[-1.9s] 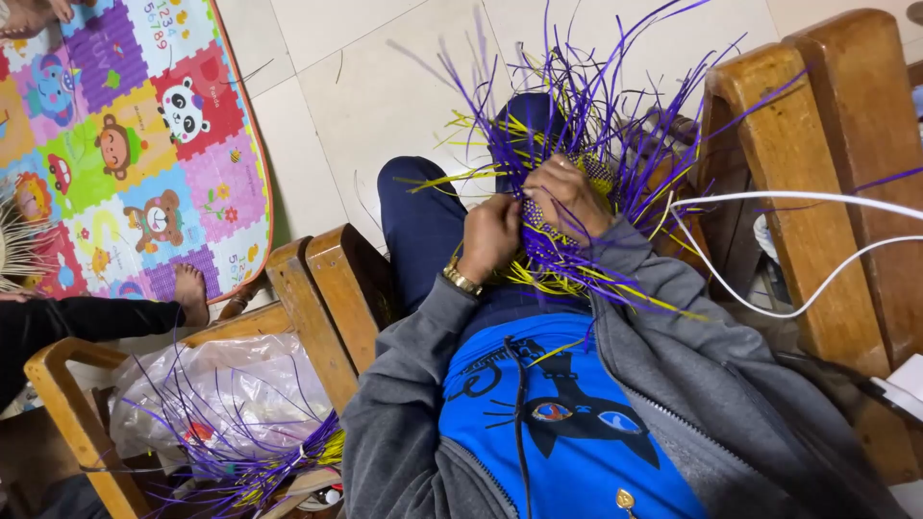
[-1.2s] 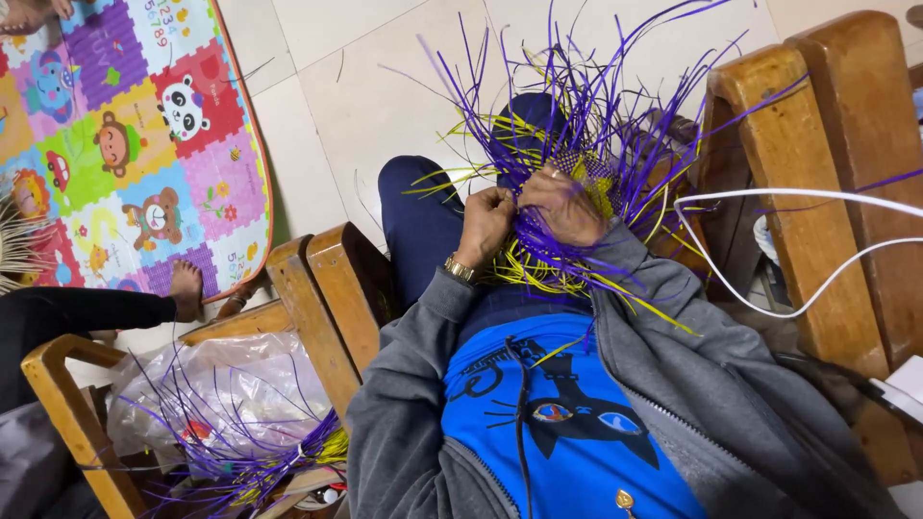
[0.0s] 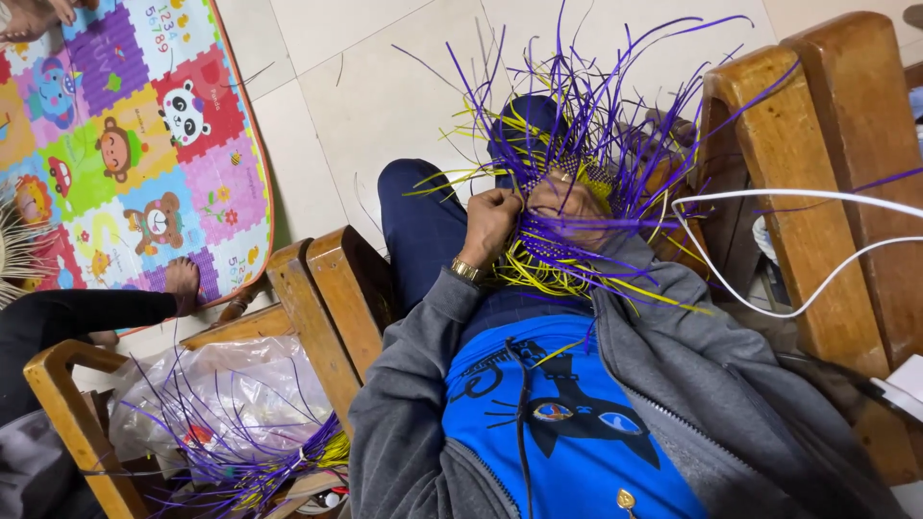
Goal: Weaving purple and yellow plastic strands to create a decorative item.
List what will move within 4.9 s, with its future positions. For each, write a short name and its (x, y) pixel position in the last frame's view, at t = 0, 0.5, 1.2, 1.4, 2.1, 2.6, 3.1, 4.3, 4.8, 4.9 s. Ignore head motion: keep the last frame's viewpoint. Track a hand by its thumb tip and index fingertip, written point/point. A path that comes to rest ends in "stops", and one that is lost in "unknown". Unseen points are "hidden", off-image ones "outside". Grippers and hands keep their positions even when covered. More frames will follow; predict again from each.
right hand: (527, 210)/(525, 212) (527, 193)/(518, 188) (527, 197)/(522, 197) (527, 202)/(520, 190) (510, 213)/(512, 211) (533, 195)/(520, 184) (510, 188)/(518, 191) (517, 193)/(520, 191) (521, 193)/(525, 198) (522, 193)/(528, 199)

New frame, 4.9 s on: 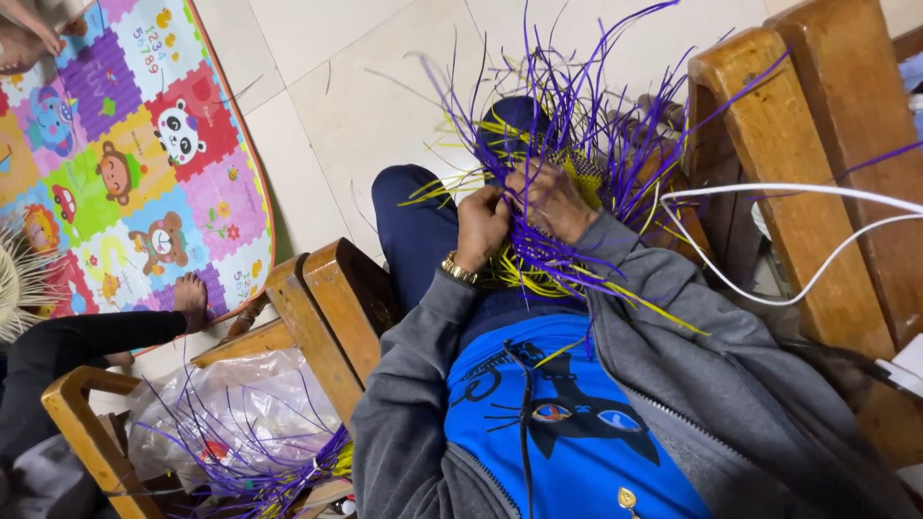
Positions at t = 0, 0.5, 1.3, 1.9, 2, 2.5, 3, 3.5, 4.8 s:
left hand: (506, 197)/(508, 195) (516, 198)/(519, 197) (515, 191)/(519, 181) (519, 188)/(522, 184) (520, 188)/(520, 181) (526, 153)/(510, 178) (515, 168)/(514, 168) (525, 178)/(524, 189) (592, 355)/(624, 376)
right hand: (510, 192)/(517, 198) (524, 185)/(513, 189) (522, 177)/(521, 178) (522, 181)/(508, 166) (530, 179)/(512, 172) (486, 287)/(489, 250) (488, 277)/(486, 255) (512, 190)/(513, 156) (516, 207)/(502, 186)

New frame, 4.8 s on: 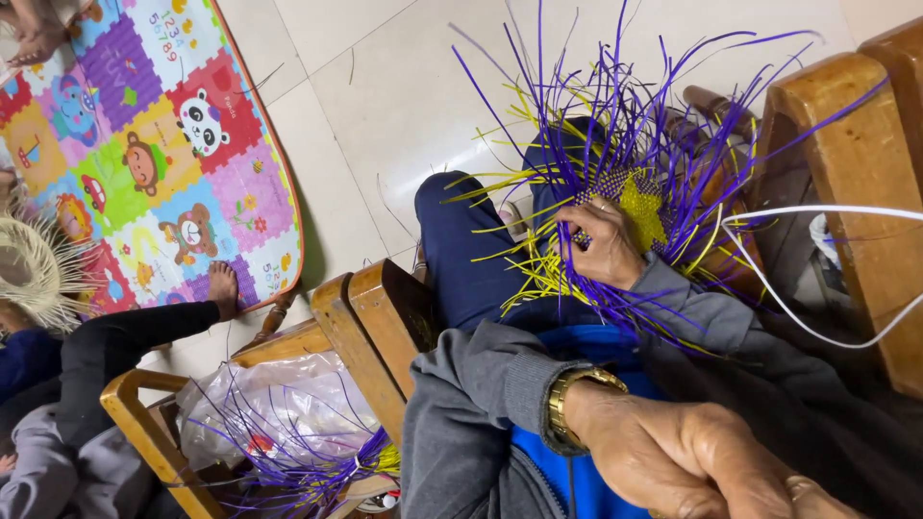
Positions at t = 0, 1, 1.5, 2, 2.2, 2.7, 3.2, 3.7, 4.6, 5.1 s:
left hand: (718, 517)/outside (545, 233)/(548, 222) (551, 213)/(556, 221) (548, 219)/(552, 218) (546, 214)/(556, 215) (558, 215)/(550, 216) (561, 216)/(549, 219) (560, 217)/(558, 213) (556, 215)/(563, 212) (561, 215)/(562, 220)
right hand: (568, 238)/(555, 219) (554, 259)/(551, 254) (569, 228)/(554, 213) (550, 206)/(550, 209) (554, 206)/(555, 209) (559, 203)/(557, 206) (560, 205)/(561, 208) (557, 209)/(557, 209) (560, 230)/(559, 234) (559, 193)/(554, 195)

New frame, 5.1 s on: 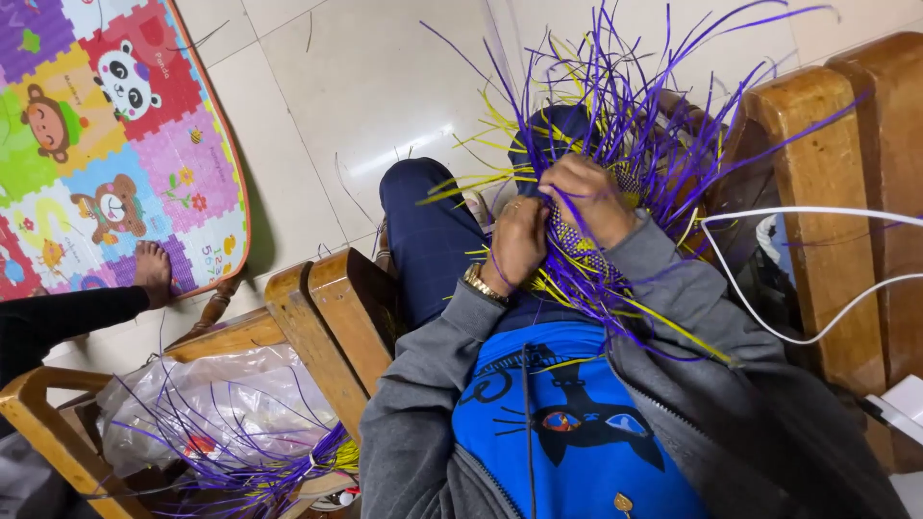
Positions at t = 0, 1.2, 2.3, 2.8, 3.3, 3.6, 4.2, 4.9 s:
left hand: (541, 208)/(542, 213) (539, 206)/(540, 198) (542, 200)/(546, 198) (547, 207)/(546, 204) (548, 198)/(549, 199) (556, 194)/(560, 195) (561, 192)/(564, 195) (569, 188)/(569, 194)
right hand: (543, 185)/(538, 187) (546, 195)/(547, 195) (553, 197)/(547, 182) (558, 192)/(556, 204) (563, 206)/(552, 212) (568, 195)/(562, 184) (579, 181)/(570, 174) (577, 214)/(573, 217)

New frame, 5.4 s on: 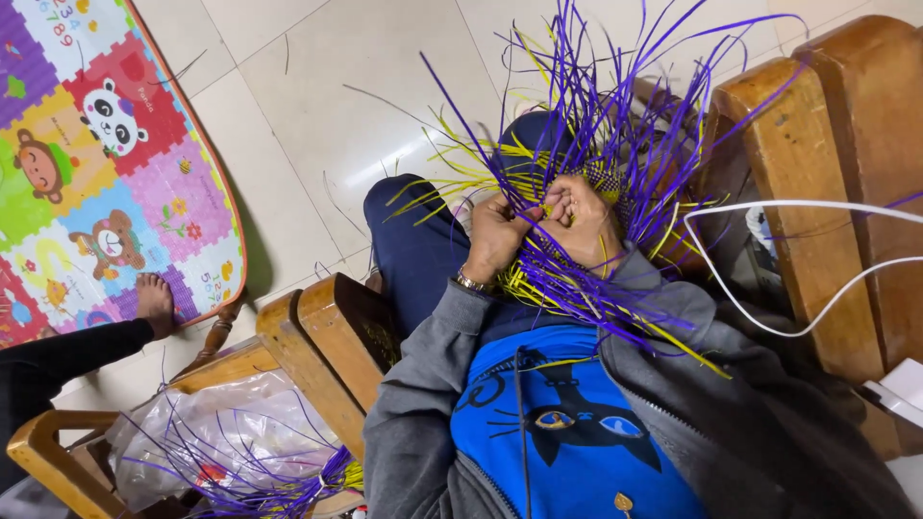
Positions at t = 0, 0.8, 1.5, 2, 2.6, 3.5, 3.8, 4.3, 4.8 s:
left hand: (547, 205)/(539, 204) (543, 205)/(544, 202) (533, 197)/(530, 208) (536, 201)/(537, 194) (539, 199)/(532, 215) (526, 204)/(523, 208) (529, 199)/(525, 200) (507, 180)/(500, 147) (376, 195)/(324, 195)
right hand: (544, 220)/(551, 193) (549, 191)/(545, 181) (544, 201)/(549, 203) (531, 197)/(532, 195) (560, 229)/(562, 237) (520, 297)/(524, 283) stops

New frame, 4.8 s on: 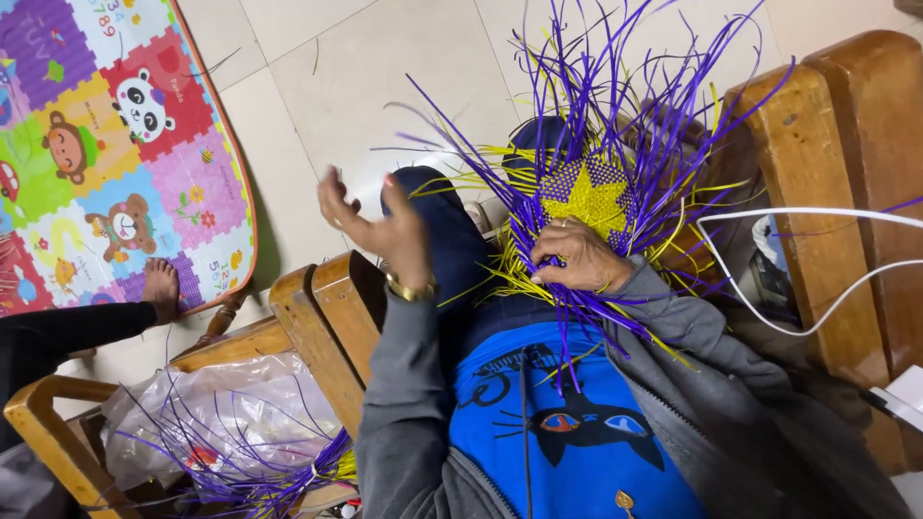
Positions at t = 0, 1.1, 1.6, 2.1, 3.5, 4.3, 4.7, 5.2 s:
purple and yellow woven piece: (586, 206) (582, 227) (578, 222) (574, 213) (568, 222) (568, 228) (569, 229) (556, 230)
left hand: (397, 173)/(349, 170) (528, 203)/(525, 210) (445, 203)/(441, 201) (477, 210)/(477, 206) (522, 198)/(521, 200) (545, 224)/(538, 222) (544, 226)/(538, 223) (528, 234)/(521, 231)
right hand: (527, 278)/(532, 266) (527, 306)/(534, 290) (523, 300)/(528, 285) (520, 301)/(524, 285) (538, 216)/(532, 210) (567, 206)/(570, 189) (566, 210)/(569, 190) (543, 228)/(542, 209)

